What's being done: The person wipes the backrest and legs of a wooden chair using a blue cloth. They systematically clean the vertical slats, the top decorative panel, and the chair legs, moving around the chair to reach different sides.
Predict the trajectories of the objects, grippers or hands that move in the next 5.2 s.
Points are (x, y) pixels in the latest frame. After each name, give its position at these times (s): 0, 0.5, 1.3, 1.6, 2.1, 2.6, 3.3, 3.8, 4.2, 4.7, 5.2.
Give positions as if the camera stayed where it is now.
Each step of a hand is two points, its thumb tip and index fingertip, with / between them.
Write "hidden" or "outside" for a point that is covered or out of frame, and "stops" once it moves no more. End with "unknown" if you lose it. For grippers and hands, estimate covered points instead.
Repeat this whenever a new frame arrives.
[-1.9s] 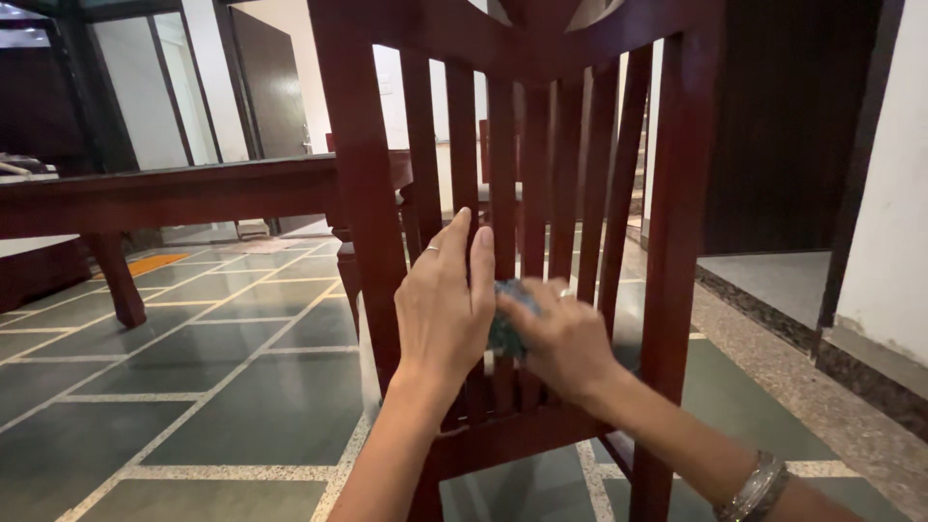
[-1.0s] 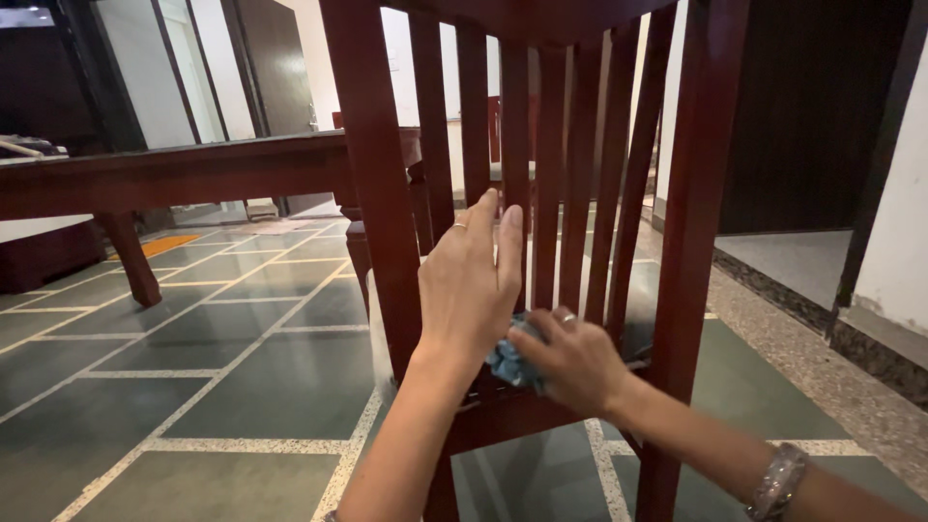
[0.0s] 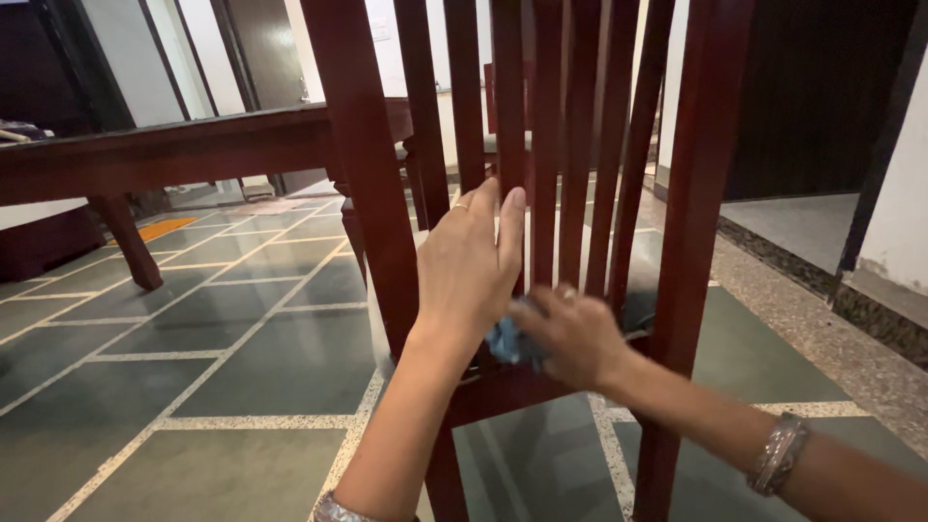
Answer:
blue cloth: (515, 338) (514, 345) (511, 374) (516, 389) (599, 104) (571, 47) (550, 178) (552, 212) (564, 253) (560, 263) (559, 259)
left hand: (514, 194)/(490, 182) (515, 195)/(491, 184) (511, 191)/(486, 183) (504, 191)/(479, 180) (496, 164)/(475, 152) (500, 166)/(478, 154) (531, 178)/(500, 165) (536, 186)/(503, 171) (538, 189)/(504, 174) (530, 200)/(502, 181) (526, 203)/(500, 177)
right hand: (529, 341)/(512, 308) (537, 348)/(513, 314) (542, 383)/(510, 345) (545, 390)/(511, 357) (595, 139)/(622, 52) (592, 71)/(577, 15) (552, 187)/(551, 140) (562, 230)/(550, 181) (556, 264)/(549, 218) (566, 274)/(550, 237) (567, 283)/(553, 246)

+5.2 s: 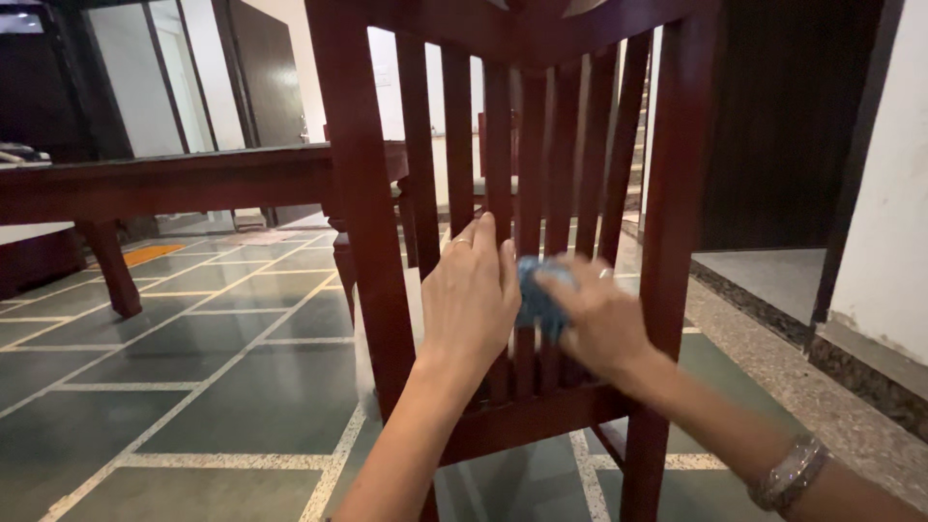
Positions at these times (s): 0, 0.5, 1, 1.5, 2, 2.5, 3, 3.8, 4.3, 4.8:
blue cloth: (541, 296) (544, 290) (546, 288) (538, 325) (523, 366) (521, 385) (519, 398) (519, 412) (595, 158) (566, 115)
left hand: (508, 242)/(485, 217) (509, 248)/(488, 225) (513, 255)/(497, 251) (506, 264)/(490, 261) (506, 265)/(490, 263) (505, 266)/(490, 264) (501, 263)/(486, 266) (501, 255)/(487, 262) (513, 233)/(496, 213) (514, 225)/(495, 203)
right hand: (549, 319)/(535, 283) (541, 323)/(535, 281) (538, 320)/(534, 280) (538, 346)/(526, 306) (541, 379)/(514, 340) (536, 391)/(512, 356) (537, 403)/(512, 376) (543, 423)/(509, 393) (577, 187)/(608, 131) (585, 146)/(587, 90)

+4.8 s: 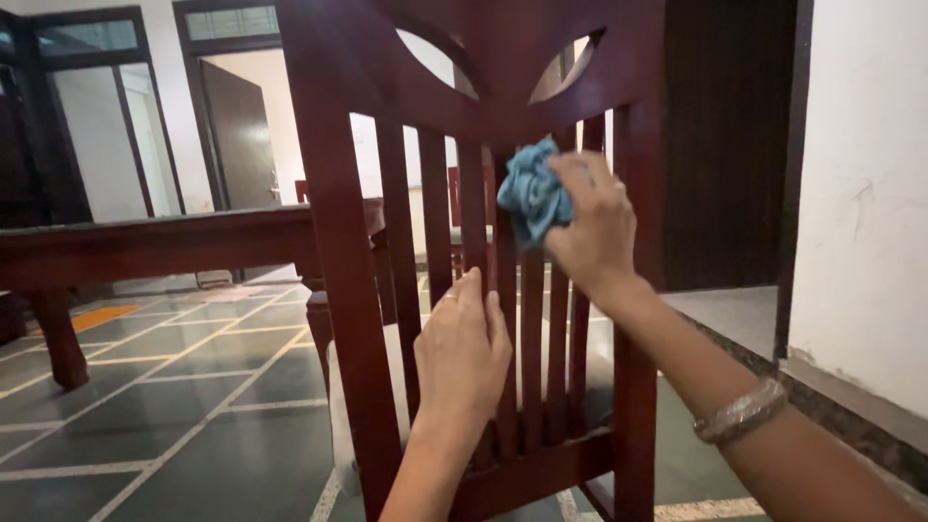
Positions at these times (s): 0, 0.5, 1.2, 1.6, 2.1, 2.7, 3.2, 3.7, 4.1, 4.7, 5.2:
blue cloth: (534, 191) (535, 219) (542, 322) (543, 354) (541, 354) (547, 335) (547, 364) (542, 409) (544, 392) (535, 445) (533, 434)
left hand: (491, 293)/(473, 271) (498, 302)/(480, 282) (512, 315)/(494, 290) (512, 316)/(496, 294) (513, 324)/(497, 302) (512, 323)/(496, 299) (517, 331)/(507, 323) (516, 336)/(505, 329) (517, 340)/(506, 335) stops
right hand: (551, 217)/(550, 171) (539, 232)/(551, 194) (542, 331)/(543, 292) (533, 359)/(536, 321) (541, 363)/(537, 328) (553, 368)/(545, 324) (543, 393)/(537, 351) (538, 424)/(524, 381) (545, 422)/(528, 380) (540, 450)/(519, 431) (546, 458)/(523, 425)

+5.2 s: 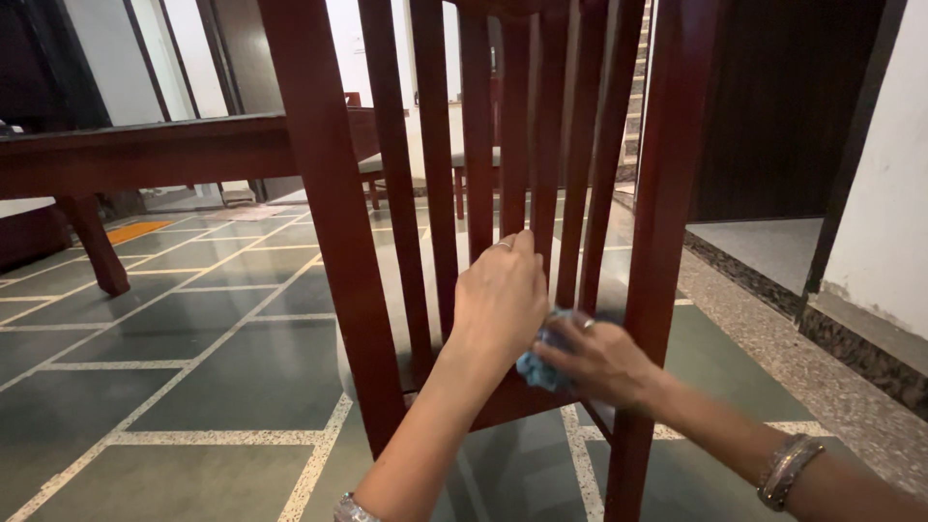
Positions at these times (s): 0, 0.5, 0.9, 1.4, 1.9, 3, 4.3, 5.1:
blue cloth: (545, 355) (545, 348) (554, 337) (592, 143) (602, 94) (588, 180) (581, 240) (584, 271)
left hand: (536, 260)/(523, 253) (535, 258)/(518, 246) (536, 244)/(524, 229) (537, 219)/(523, 195) (534, 212)/(518, 190) (547, 234)/(537, 219) (559, 238)/(544, 212) (559, 241)/(547, 221)
right hand: (556, 379)/(535, 346) (555, 375)/(533, 338) (563, 355)/(538, 323) (597, 172)/(611, 107) (608, 108)/(613, 56) (591, 194)/(593, 151) (578, 250)/(584, 209) (574, 279)/(571, 238)

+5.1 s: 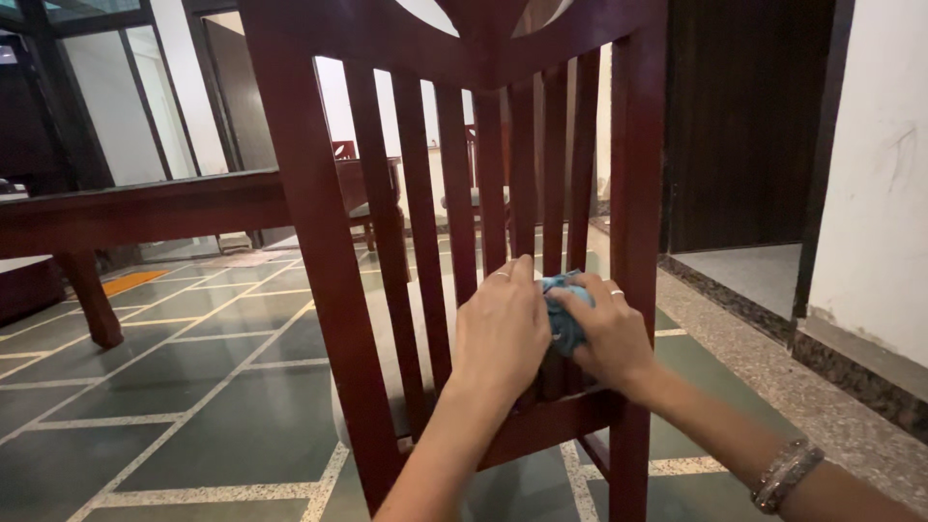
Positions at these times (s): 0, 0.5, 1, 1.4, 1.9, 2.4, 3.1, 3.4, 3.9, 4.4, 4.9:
blue cloth: (566, 312) (561, 337) (562, 314) (562, 346) (564, 349) (567, 349) (555, 399) (558, 368) (555, 393) stops
left hand: (538, 286)/(526, 266) (531, 292)/(521, 273) (532, 294)/(522, 284) (533, 294)/(522, 274) (534, 298)/(524, 276) stops
right hand: (556, 319)/(552, 280) (565, 349)/(552, 309) (570, 334)/(558, 298) (566, 355)/(555, 322) (564, 372)/(554, 331) (568, 376)/(554, 333) (567, 409)/(545, 377) (573, 392)/(551, 355) (573, 403)/(551, 370) (571, 411)/(546, 385) (568, 412)/(544, 381)

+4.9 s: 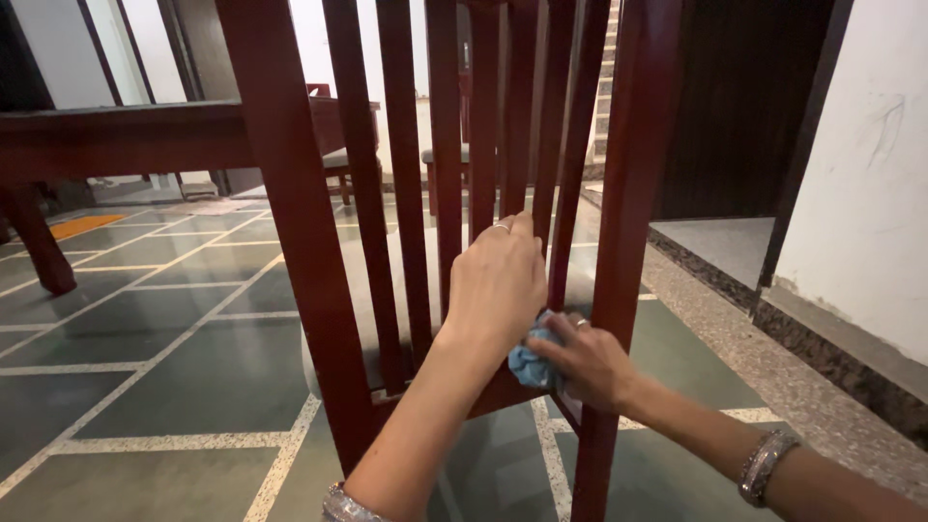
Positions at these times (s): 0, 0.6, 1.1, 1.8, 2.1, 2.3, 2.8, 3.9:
blue cloth: (536, 355) (625, 74) (615, 33) (597, 53) (613, 15) (615, 40) (603, 60) (561, 196)
left hand: (535, 243)/(523, 222) (541, 211)/(526, 187) (542, 209)/(527, 186) (536, 214)/(521, 191) (532, 228)/(518, 206) (527, 228)/(516, 203) (567, 166)/(553, 135) (545, 221)/(538, 197)
right hand: (550, 367)/(528, 336) (611, 93)/(687, 56) (617, 61)/outside (606, 73)/outside (618, 18)/outside (617, 42)/outside (615, 85)/(614, 33) (558, 204)/(572, 169)

